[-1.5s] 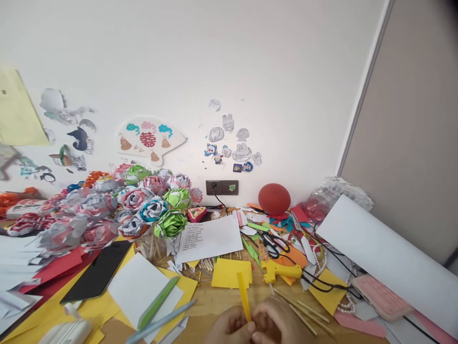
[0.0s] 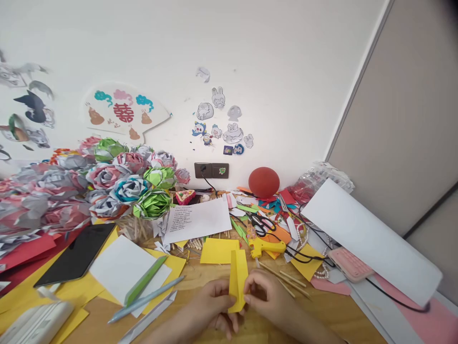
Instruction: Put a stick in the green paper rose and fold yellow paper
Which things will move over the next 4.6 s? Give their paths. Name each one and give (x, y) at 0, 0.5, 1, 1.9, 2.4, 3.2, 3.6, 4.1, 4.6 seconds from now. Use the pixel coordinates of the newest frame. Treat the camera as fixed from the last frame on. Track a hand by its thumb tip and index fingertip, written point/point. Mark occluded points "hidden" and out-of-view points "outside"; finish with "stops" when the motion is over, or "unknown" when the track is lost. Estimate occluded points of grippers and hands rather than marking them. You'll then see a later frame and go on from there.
folded yellow paper: (238, 280) (238, 278) (240, 278) (238, 274) (239, 276) (238, 276) (250, 292) (248, 307) (250, 317)
left hand: (246, 300)/(246, 301) (252, 309)/(243, 304) (252, 309)/(245, 304) (251, 298)/(245, 301) (250, 308)/(246, 307) (251, 305)/(243, 301) (248, 308)/(236, 312) (237, 284)/(227, 292) (243, 286)/(235, 294)
right hand: (248, 298)/(247, 298) (247, 301)/(245, 300) (246, 298)/(243, 298) (248, 298)/(242, 289) (248, 298)/(242, 291) (249, 288)/(244, 286) (258, 276)/(255, 258) (249, 293)/(240, 278) (245, 292)/(235, 286)

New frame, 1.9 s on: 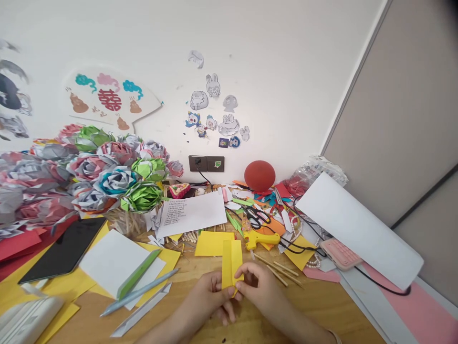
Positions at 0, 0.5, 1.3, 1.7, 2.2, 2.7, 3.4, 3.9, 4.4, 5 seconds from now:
folded yellow paper: (232, 266) (233, 268) (232, 268) (243, 283) (242, 297) (243, 306) (244, 309) stops
left hand: (244, 288)/(238, 291) (243, 297)/(239, 296) (244, 295)/(237, 291) (242, 298)/(230, 301) (231, 275)/(221, 283) (237, 277)/(229, 284) (238, 280)/(227, 292) (239, 282)/(229, 294) (238, 280)/(229, 295) (236, 276)/(230, 291)
right hand: (241, 288)/(236, 280) (241, 287)/(236, 282) (242, 278)/(237, 277) (251, 267)/(249, 250) (243, 283)/(234, 269) (239, 283)/(229, 277) (241, 282)/(229, 282) (235, 291)/(229, 279) (238, 294)/(231, 278) (240, 289)/(233, 286)

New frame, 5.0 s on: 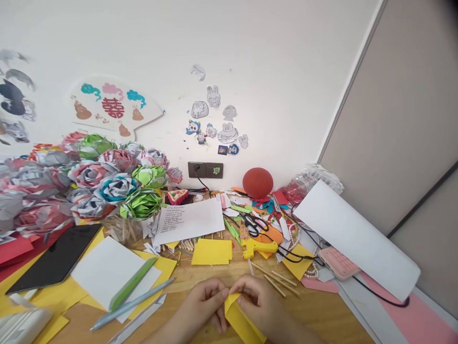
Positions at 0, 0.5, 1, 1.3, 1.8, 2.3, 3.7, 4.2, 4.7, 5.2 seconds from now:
folded yellow paper: (243, 322) (245, 327) (244, 327) (244, 327) (244, 327) (240, 321) (223, 294) (231, 263) (223, 265) (226, 268)
left hand: (234, 287)/(228, 303) (237, 291)/(228, 310) (237, 292)/(227, 310) (238, 293)/(226, 311) (239, 293)/(228, 313) (238, 292)/(224, 305) (226, 279)/(216, 290) (209, 254)/(216, 263) (224, 273)/(220, 280) (224, 273)/(221, 282)
right hand: (237, 301)/(231, 297) (236, 299)/(232, 296) (234, 299)/(232, 297) (234, 299)/(231, 296) (234, 300)/(230, 294) (233, 296)/(230, 284) unknown

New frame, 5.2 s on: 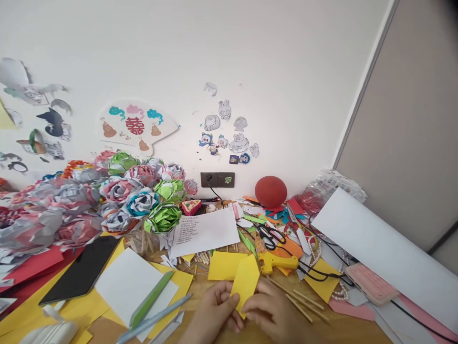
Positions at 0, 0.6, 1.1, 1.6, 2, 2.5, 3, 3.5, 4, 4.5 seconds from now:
folded yellow paper: (245, 283) (246, 279) (245, 280) (242, 283) (243, 281) (247, 306) (250, 320) (256, 328) stops
left hand: (244, 289)/(240, 298) (252, 300)/(247, 296) (258, 306)/(251, 304) (256, 302)/(248, 311) (254, 300)/(247, 307) (237, 303)/(234, 316) (252, 303)/(240, 320) (249, 295)/(245, 314) (250, 295)/(243, 313) (248, 299)/(242, 314)
right hand: (246, 312)/(242, 316) (254, 298)/(249, 291) (254, 299)/(247, 290) (251, 303)/(243, 290) (254, 287)/(248, 277) (254, 296)/(252, 298) (251, 306)/(242, 301) (255, 300)/(243, 300) (260, 304)/(246, 310) (249, 304)/(242, 302)

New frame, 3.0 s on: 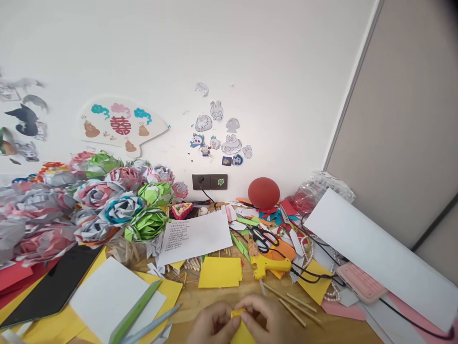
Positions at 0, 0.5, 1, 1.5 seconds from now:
folded yellow paper: (243, 330) (248, 338) (249, 338) (250, 335)
left hand: (245, 312)/(232, 331) (241, 304)/(238, 324) (242, 304)/(235, 323) (241, 307)/(234, 325)
right hand: (244, 315)/(235, 310) (248, 308)/(236, 308) (253, 312)/(238, 319) (242, 312)/(235, 311)

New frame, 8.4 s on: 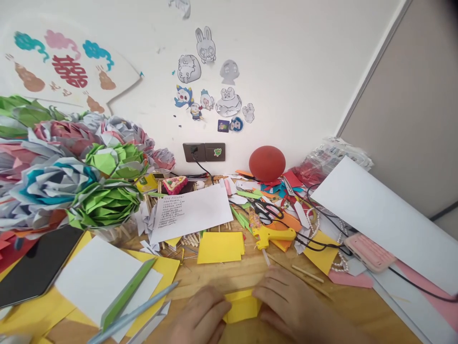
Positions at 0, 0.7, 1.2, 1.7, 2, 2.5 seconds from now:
folded yellow paper: (240, 306) (237, 305) (238, 301) stops
right hand: (258, 302)/(259, 307) (257, 301)/(261, 316) (258, 298)/(260, 307) (259, 296)/(259, 305) (244, 309)/(237, 307) (246, 307)/(242, 307)

